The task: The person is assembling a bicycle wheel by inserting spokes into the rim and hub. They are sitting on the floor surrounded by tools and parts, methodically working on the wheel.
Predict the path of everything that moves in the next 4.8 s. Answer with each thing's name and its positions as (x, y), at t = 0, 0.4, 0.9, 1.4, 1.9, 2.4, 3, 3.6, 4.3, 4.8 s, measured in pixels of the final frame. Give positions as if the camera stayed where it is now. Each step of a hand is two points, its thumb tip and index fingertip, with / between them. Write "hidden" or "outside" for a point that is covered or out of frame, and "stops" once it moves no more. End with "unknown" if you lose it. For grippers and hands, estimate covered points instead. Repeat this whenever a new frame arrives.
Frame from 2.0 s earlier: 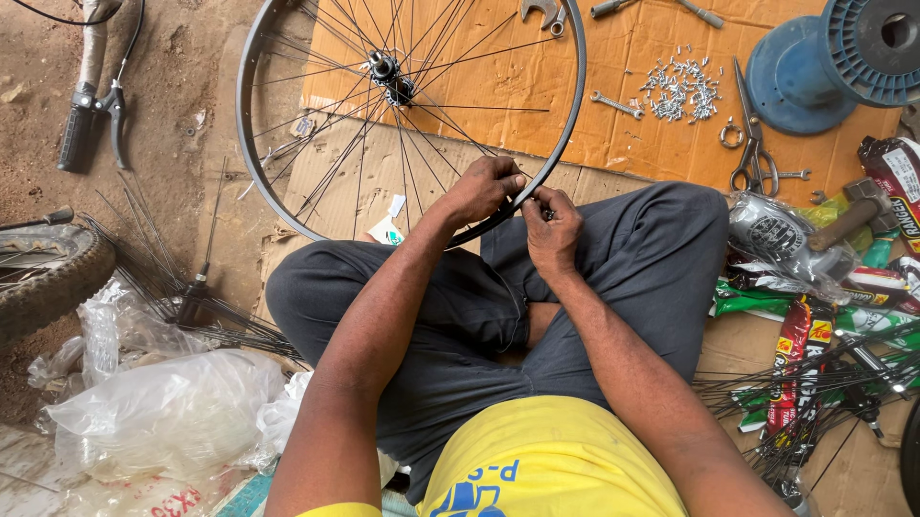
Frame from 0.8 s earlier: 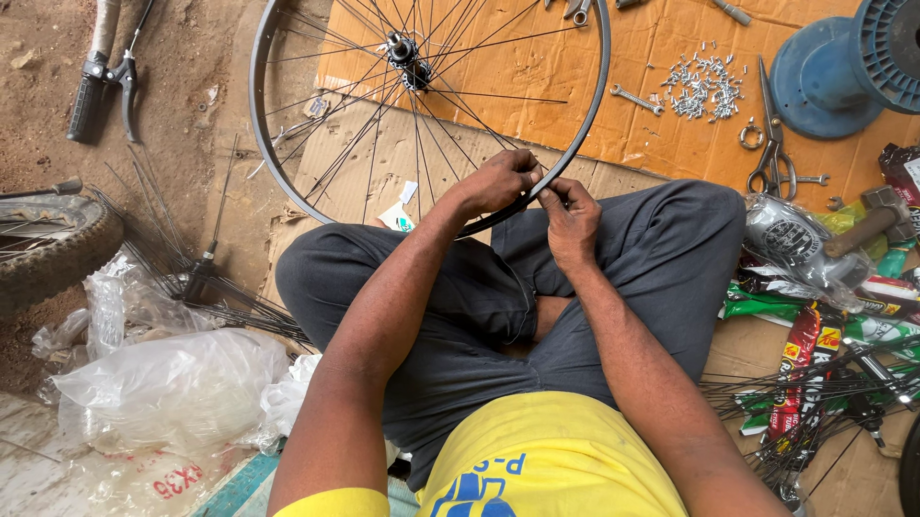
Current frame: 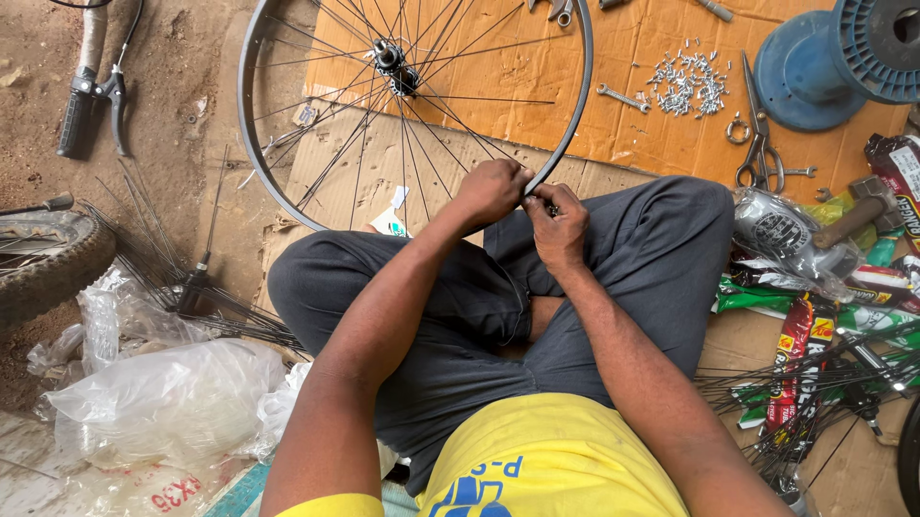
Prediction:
spoked bicycle wheel without tire: (407, 75) (409, 79) (404, 78) (413, 71) (413, 70) (415, 68) (402, 72) (412, 64) (428, 63) (426, 72)
left hand: (529, 172)/(518, 180) (526, 173)/(513, 180) (527, 188)/(518, 193) (526, 184)/(511, 196) (529, 181)/(518, 196) (512, 190)/(479, 188) (512, 159)/(512, 162) (513, 158)/(503, 156) (528, 173)/(515, 183) (524, 157)/(515, 172)
right hand: (529, 196)/(530, 196) (559, 185)/(554, 180) (602, 152)/(602, 143) (574, 155)/(577, 153) (573, 158)/(574, 156) (549, 189)/(549, 190) (537, 193)/(536, 192) (536, 189)/(540, 186) (523, 213)/(526, 213) (537, 201)/(541, 197)

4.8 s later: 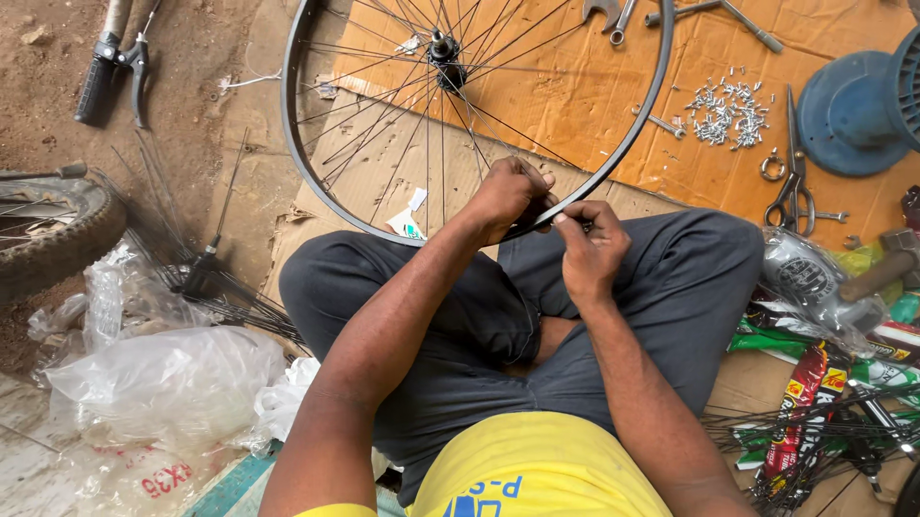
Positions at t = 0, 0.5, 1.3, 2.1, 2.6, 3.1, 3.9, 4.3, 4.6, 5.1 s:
left hand: (554, 172)/(543, 186) (554, 172)/(539, 184) (556, 173)/(542, 187) (549, 185)/(536, 201) (560, 189)/(557, 196) (552, 184)/(536, 207) (547, 178)/(532, 189) (551, 200)/(544, 202) (557, 183)/(548, 197) (565, 204)/(547, 214)
right hand: (562, 219)/(567, 216) (563, 214)/(564, 214) (555, 217)/(561, 217) (548, 206)/(563, 198) (548, 206)/(562, 197) (550, 209)/(563, 199) (550, 213)/(566, 204) (544, 212)/(564, 200) (561, 209)/(570, 195) (614, 117)/(625, 115)

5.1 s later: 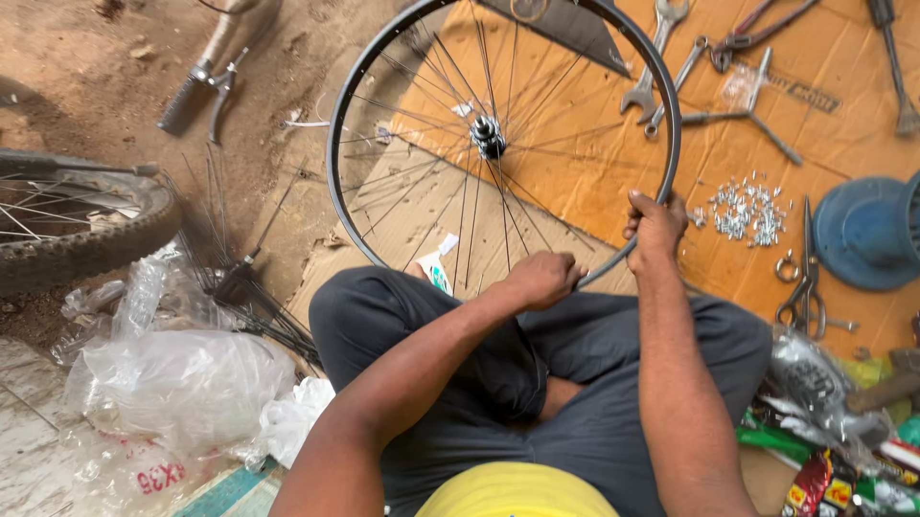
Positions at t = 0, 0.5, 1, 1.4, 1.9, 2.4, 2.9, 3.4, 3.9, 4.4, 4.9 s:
spoked bicycle wheel without tire: (497, 141) (483, 126) (480, 130) (487, 132) (486, 124) (487, 130) (483, 136) (487, 139) (494, 138) (486, 120) (485, 125)
left hand: (583, 269)/(565, 275) outside outside outside outside outside outside (341, 20)/(342, 13) (348, 65)/(338, 53) (333, 91)/(323, 64) (331, 98)/(324, 68)
right hand: (639, 196)/(649, 195) (630, 187)/(638, 183) (629, 194)/(637, 189) (628, 196)/(634, 193) (627, 195)/(634, 188) (625, 196)/(632, 190) (623, 197)/(631, 193) (625, 196)/(632, 191) (630, 187)/(638, 183) (624, 177)/(631, 177) (624, 179)/(631, 178)

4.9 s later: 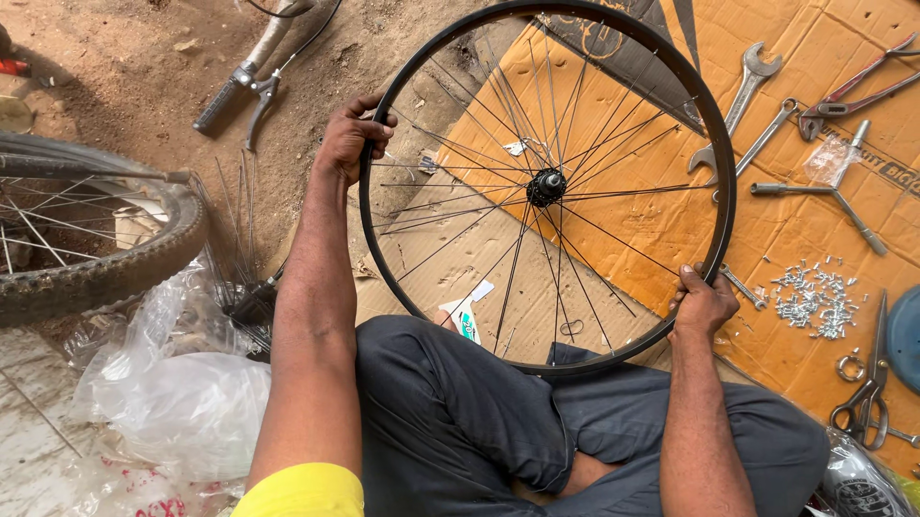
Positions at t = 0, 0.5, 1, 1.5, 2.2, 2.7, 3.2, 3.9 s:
spoked bicycle wheel without tire: (546, 187) (549, 183) (552, 176) (557, 173) (550, 177) (558, 180) (561, 214) (571, 220)
left hand: (387, 131)/(385, 97) (382, 187)/(363, 159) (381, 210)/(346, 176) (388, 162)/(374, 140) (357, 153)/(364, 148) (389, 181)/(378, 158) (550, 351)/(562, 340) (591, 376)/(577, 365)
right hand: (683, 268)/(691, 270) (682, 266)/(689, 268) (663, 286)/(667, 291) (654, 296)/(657, 303) (654, 295)/(659, 301) (667, 300)/(666, 303) (678, 310)/(682, 318) (693, 320)/(705, 319)

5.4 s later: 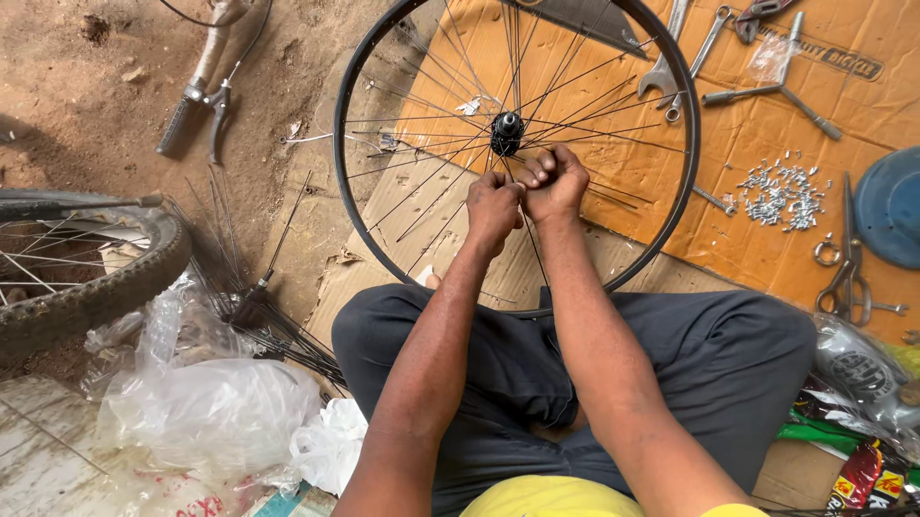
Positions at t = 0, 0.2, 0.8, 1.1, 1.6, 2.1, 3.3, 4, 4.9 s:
spoked bicycle wheel without tire: (510, 136) (505, 140) (529, 155) (526, 161) (525, 158) (534, 180) (536, 157) stops
left hand: (517, 191)/(513, 193) (517, 186)/(513, 192) (541, 207)/(547, 205) (543, 199)/(548, 206) (545, 262)/(546, 275) (594, 310)/(586, 311) (628, 273)/(616, 268) (624, 274)/(601, 266) (632, 279)/(622, 278)
right hand: (563, 145)/(558, 161) (575, 201)/(563, 202) (562, 262)/(580, 247) (551, 271)/(548, 269) (583, 285)/(579, 274) (695, 276)/(693, 260) (634, 303)/(643, 299) (625, 301)/(633, 297) (634, 302)/(638, 300)

